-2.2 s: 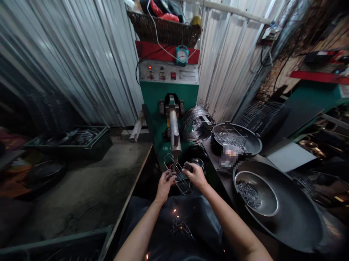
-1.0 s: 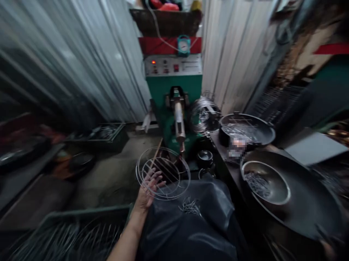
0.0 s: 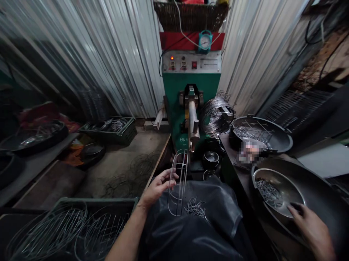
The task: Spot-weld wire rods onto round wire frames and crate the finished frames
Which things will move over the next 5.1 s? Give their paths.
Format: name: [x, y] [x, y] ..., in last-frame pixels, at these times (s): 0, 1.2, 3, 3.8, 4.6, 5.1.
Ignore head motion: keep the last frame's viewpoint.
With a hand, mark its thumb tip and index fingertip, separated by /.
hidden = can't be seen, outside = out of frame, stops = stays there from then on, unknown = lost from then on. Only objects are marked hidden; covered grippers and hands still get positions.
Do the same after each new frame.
round wire rack frame: [178, 183] [181, 193] [167, 195] [164, 186] [170, 186] [180, 171]
left hand: [173, 182]/[176, 170] [173, 188]/[173, 178] [151, 223]/[151, 218] [153, 210]/[150, 208] [156, 204]/[154, 203] [160, 184]/[154, 169]
right hand: [287, 204]/[288, 206] [196, 202]/[194, 204] [249, 204]/[245, 200] [202, 210]/[200, 210] [213, 219]/[210, 221] [220, 212]/[217, 209]

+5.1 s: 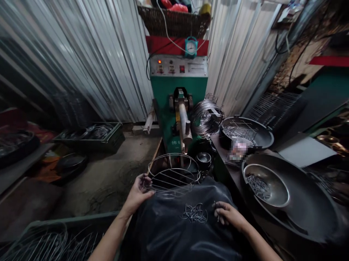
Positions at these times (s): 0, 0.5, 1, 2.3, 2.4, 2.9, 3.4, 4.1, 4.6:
round wire rack frame: [173, 175] [176, 169] [174, 163] [178, 150] [177, 150] [177, 150] [177, 150] [176, 151] [174, 151]
left hand: [154, 191]/[147, 176] [161, 180]/[154, 169] [159, 173]/[155, 171] [167, 150]/[161, 153] stops
right hand: [216, 211]/[213, 208] [216, 206]/[216, 207] [223, 194]/[221, 193] [218, 213]/[212, 211] [218, 208]/[213, 204] [219, 200]/[218, 196] [223, 200]/[223, 199] [219, 203]/[217, 202] [208, 181]/[207, 181]

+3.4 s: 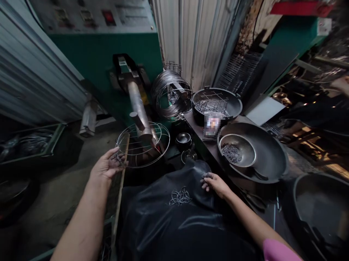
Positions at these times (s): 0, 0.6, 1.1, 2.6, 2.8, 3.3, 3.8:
round wire rack frame: [143, 144] [142, 145] [138, 147] [135, 148] [134, 148] [136, 146] [139, 146]
right hand: [203, 177]/[204, 176] [200, 181]/[199, 180] [185, 168]/[185, 167] [158, 156]/[157, 156] [158, 155]/[156, 156] [159, 155]/[156, 155] [159, 151]/[157, 151]

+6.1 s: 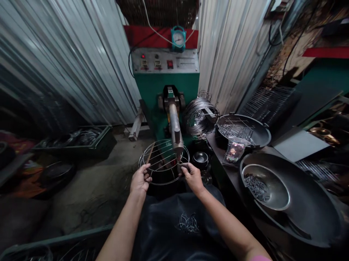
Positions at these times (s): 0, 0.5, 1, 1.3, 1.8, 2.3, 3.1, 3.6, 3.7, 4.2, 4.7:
left hand: [151, 163]/[145, 168] [152, 166]/[147, 169] [150, 166]/[142, 170] [151, 166]/[144, 170] [153, 163]/[146, 167] [153, 163]/[147, 168] [149, 160]/[145, 162] [147, 172]/[141, 175] [147, 173]/[141, 176] [151, 171]/[141, 174] [153, 167]/[144, 169]
right hand: [181, 166]/[179, 166] [184, 168]/[181, 167] [180, 171]/[177, 171] [181, 170]/[178, 170] [182, 166]/[180, 165] [191, 165]/[188, 164] [211, 204]/[209, 200] [210, 205]/[210, 204] [208, 202]/[207, 203] [181, 176]/[179, 176] [182, 171]/[180, 171]

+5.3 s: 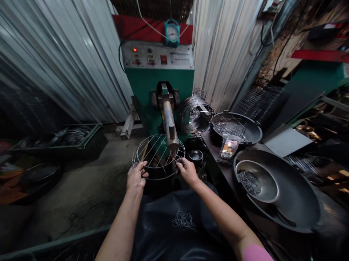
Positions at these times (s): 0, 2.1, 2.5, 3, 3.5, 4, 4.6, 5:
round wire rack frame: [159, 157] [157, 165] [157, 167] [157, 170] [157, 169] [158, 165] [159, 161] [158, 160]
left hand: [148, 162]/[140, 164] [143, 170]/[135, 173] [144, 173]/[135, 177] [144, 176]/[135, 180] [143, 177]/[134, 180] [145, 170]/[136, 173] [145, 165]/[136, 167] [144, 164]/[136, 166]
right hand: [177, 163]/[175, 164] [206, 204]/[208, 204] [207, 210]/[208, 209] [211, 208]/[208, 205] [207, 204]/[208, 205] [191, 170]/[189, 169] [178, 174]/[175, 175] [178, 169]/[177, 170]

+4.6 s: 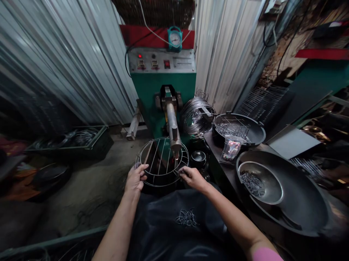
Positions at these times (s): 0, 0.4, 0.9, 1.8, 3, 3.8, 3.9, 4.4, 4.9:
right hand: [180, 175]/[178, 175] [181, 170]/[180, 170] [181, 164]/[179, 165] [211, 193]/[206, 188] [179, 173]/[178, 174] [181, 169]/[180, 169] [181, 169]/[180, 169] [180, 165]/[179, 165] [185, 164]/[183, 163]

